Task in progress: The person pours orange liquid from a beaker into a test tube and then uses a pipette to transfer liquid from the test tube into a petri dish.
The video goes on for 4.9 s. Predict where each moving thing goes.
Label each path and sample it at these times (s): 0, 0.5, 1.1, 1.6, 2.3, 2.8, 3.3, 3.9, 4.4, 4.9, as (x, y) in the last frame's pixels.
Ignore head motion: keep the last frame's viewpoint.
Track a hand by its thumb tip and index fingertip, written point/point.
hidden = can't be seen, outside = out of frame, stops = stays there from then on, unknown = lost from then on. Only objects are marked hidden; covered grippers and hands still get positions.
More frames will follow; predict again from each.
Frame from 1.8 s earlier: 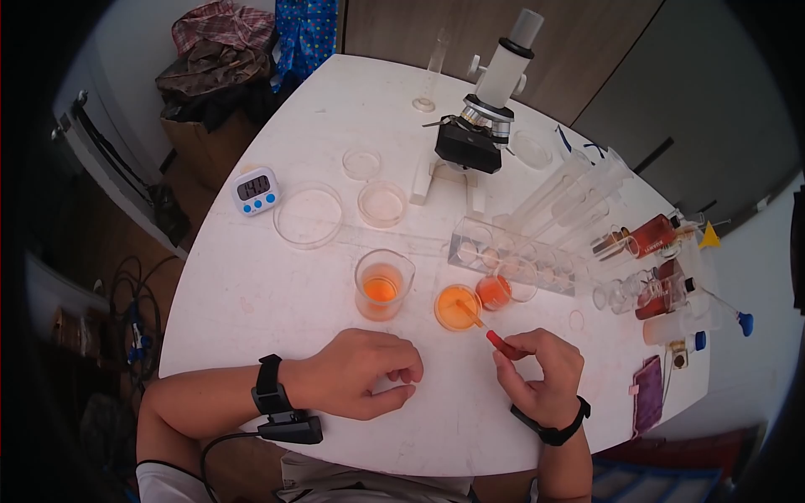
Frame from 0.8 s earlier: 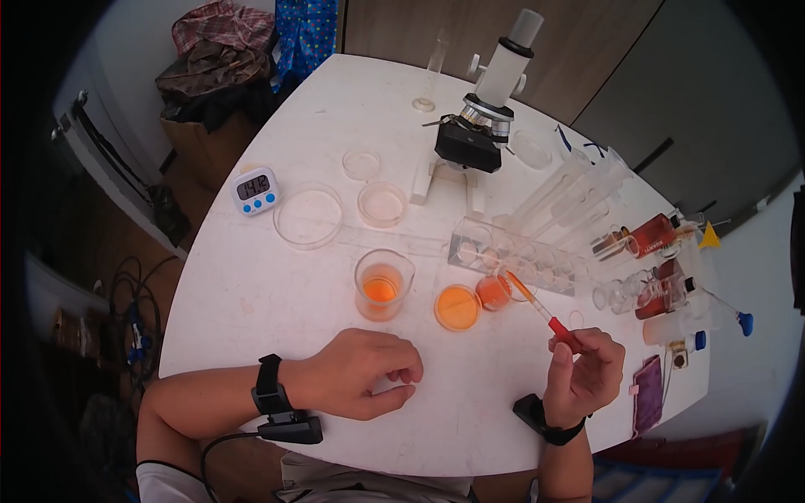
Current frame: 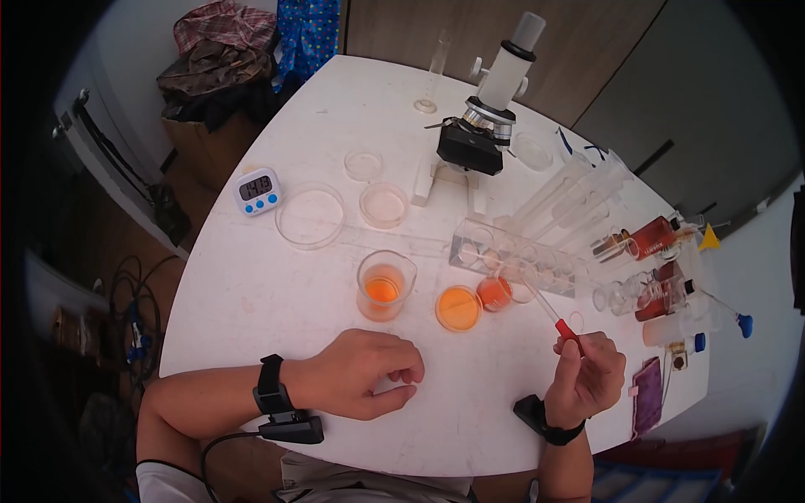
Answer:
glass dropper with red bulb: (556, 319) (539, 319) (538, 320) (538, 329) (496, 328) (490, 325) (486, 328) (539, 325) (555, 312) (554, 312)
right hand: (563, 339)/(576, 341) (548, 338)/(562, 341) (546, 342)/(562, 345) (550, 348)/(567, 349) (507, 345)/(519, 343) (503, 346)/(514, 340) (496, 353)/(509, 340) (546, 350)/(570, 337) (566, 330)/(584, 321) (564, 327)/(577, 324)

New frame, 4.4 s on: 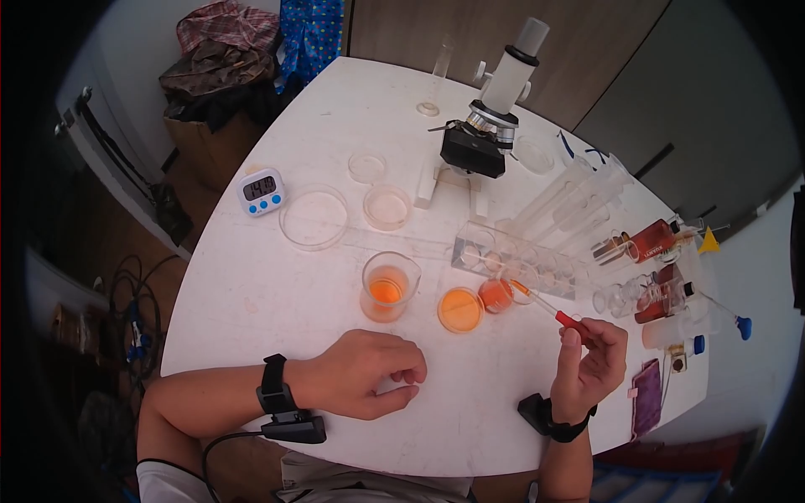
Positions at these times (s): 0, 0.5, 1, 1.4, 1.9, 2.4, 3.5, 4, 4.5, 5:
glass dropper with red bulb: (556, 313) (555, 313) (555, 311) (556, 310) (550, 307) (556, 302) (553, 296) (550, 304) stops
left hand: (410, 391)/(411, 381) (410, 391)/(410, 382) (383, 384)/(381, 384) (350, 322)/(337, 247) (388, 328)/(395, 262) (396, 313)/(393, 274) (389, 305)/(384, 266) (390, 305)/(384, 265) (396, 304)/(392, 264) (396, 305)/(392, 266)
right hand: (566, 331)/(585, 322) (564, 328)/(577, 325) (562, 331)/(582, 321) (561, 332)/(582, 319) (557, 327)/(575, 314) (567, 313)/(578, 300) (564, 314)/(574, 300) (558, 321)/(570, 307) stops

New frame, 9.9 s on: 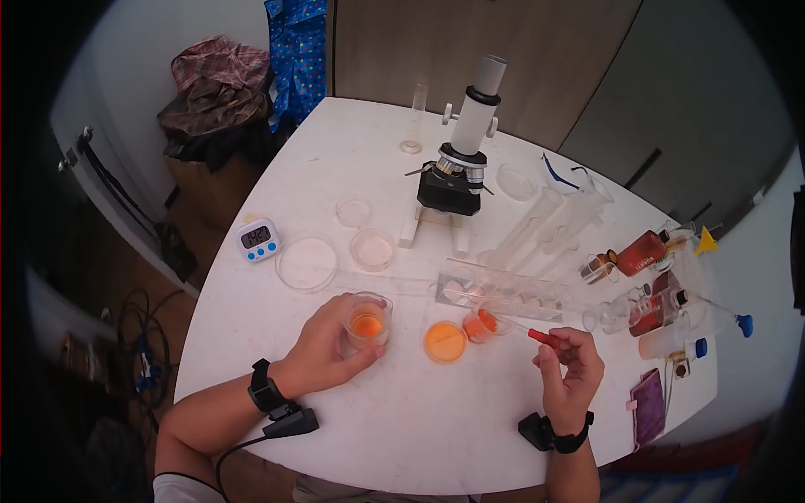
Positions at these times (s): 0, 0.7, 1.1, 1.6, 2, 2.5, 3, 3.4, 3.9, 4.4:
glass dropper with red bulb: (528, 332) (538, 337) (543, 336) (500, 358) (478, 357) (481, 357) (481, 355) (483, 358) (478, 354) hidden
right hand: (542, 348)/(552, 334) (551, 351)/(558, 343) (553, 354)/(564, 343) (515, 375)/(527, 359) (492, 375)/(499, 359) (495, 374)/(505, 364) stops

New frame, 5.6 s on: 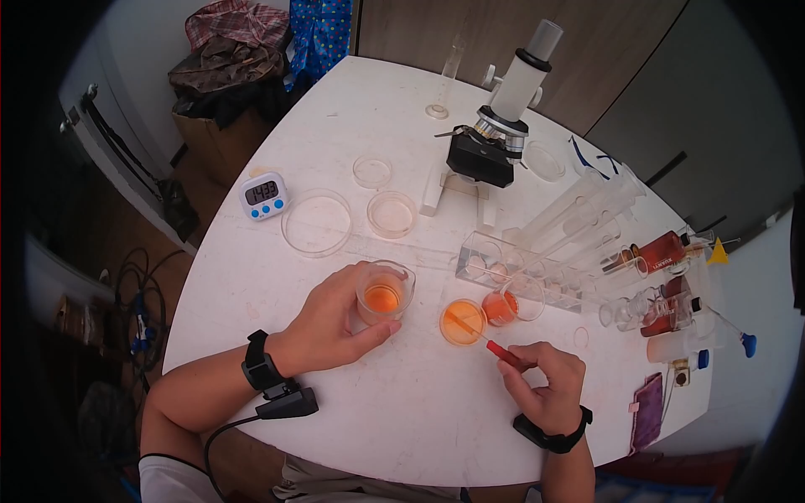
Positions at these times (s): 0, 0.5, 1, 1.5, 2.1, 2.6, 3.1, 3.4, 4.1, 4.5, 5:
glass dropper with red bulb: (488, 343) (548, 344) (561, 328) (563, 330) (553, 332) (561, 329) (505, 348) (497, 342) (498, 339) (499, 341) (489, 345)
left hand: (393, 328)/(397, 282) (393, 328)/(398, 281) (392, 329)/(399, 279) (343, 319)/(380, 272) (326, 296)/(357, 270) (323, 294)/(350, 282) (330, 293)/(355, 272) (325, 294)/(350, 282) (335, 293)/(350, 302) (335, 292)/(350, 302) (358, 278)/(362, 280)
right hand: (503, 365)/(511, 353) (555, 363)/(573, 350) (572, 346)/(585, 336) (574, 347)/(583, 341) (565, 350)/(576, 343) (571, 349)/(583, 341) (518, 367)/(530, 355) (511, 364)/(520, 350) (510, 362)/(521, 354) (511, 361)/(520, 356) (507, 363)/(513, 358)

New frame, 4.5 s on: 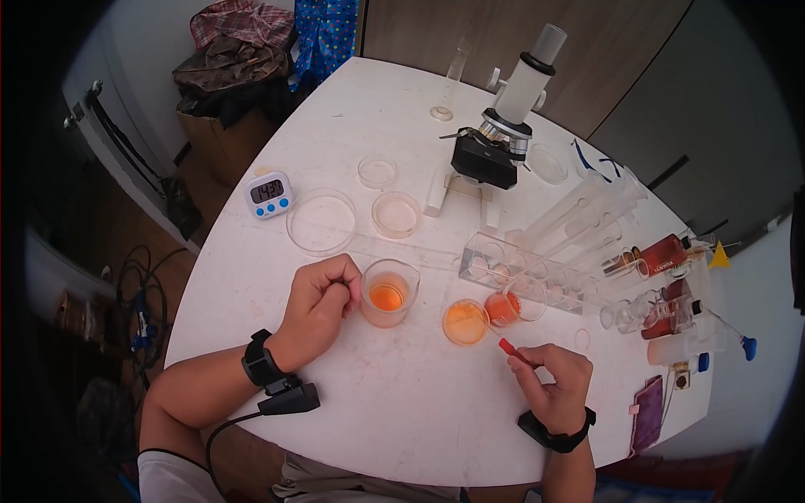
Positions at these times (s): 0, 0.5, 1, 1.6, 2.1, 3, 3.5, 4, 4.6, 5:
glass dropper with red bulb: (501, 341) (491, 345) (488, 347) (508, 344) (566, 329) (555, 331) (552, 335) (557, 346) (503, 342) (496, 337)
left hand: (340, 290)/(354, 300) (363, 276)/(366, 278) (350, 294)/(370, 280) (350, 294)/(370, 280) (355, 293)/(365, 284) (356, 291)/(366, 283) (358, 289)/(365, 284) (355, 292)/(366, 283) (369, 324)/(396, 275) (391, 331)/(400, 280)
right hand: (513, 361)/(522, 356) (508, 363)/(515, 357) (503, 366)/(513, 357) (520, 363)/(533, 351) (573, 349)/(589, 338) (562, 350)/(576, 343) (561, 353)/(573, 349) (565, 364)/(578, 363) (519, 360)/(526, 354) (512, 358)/(521, 346)

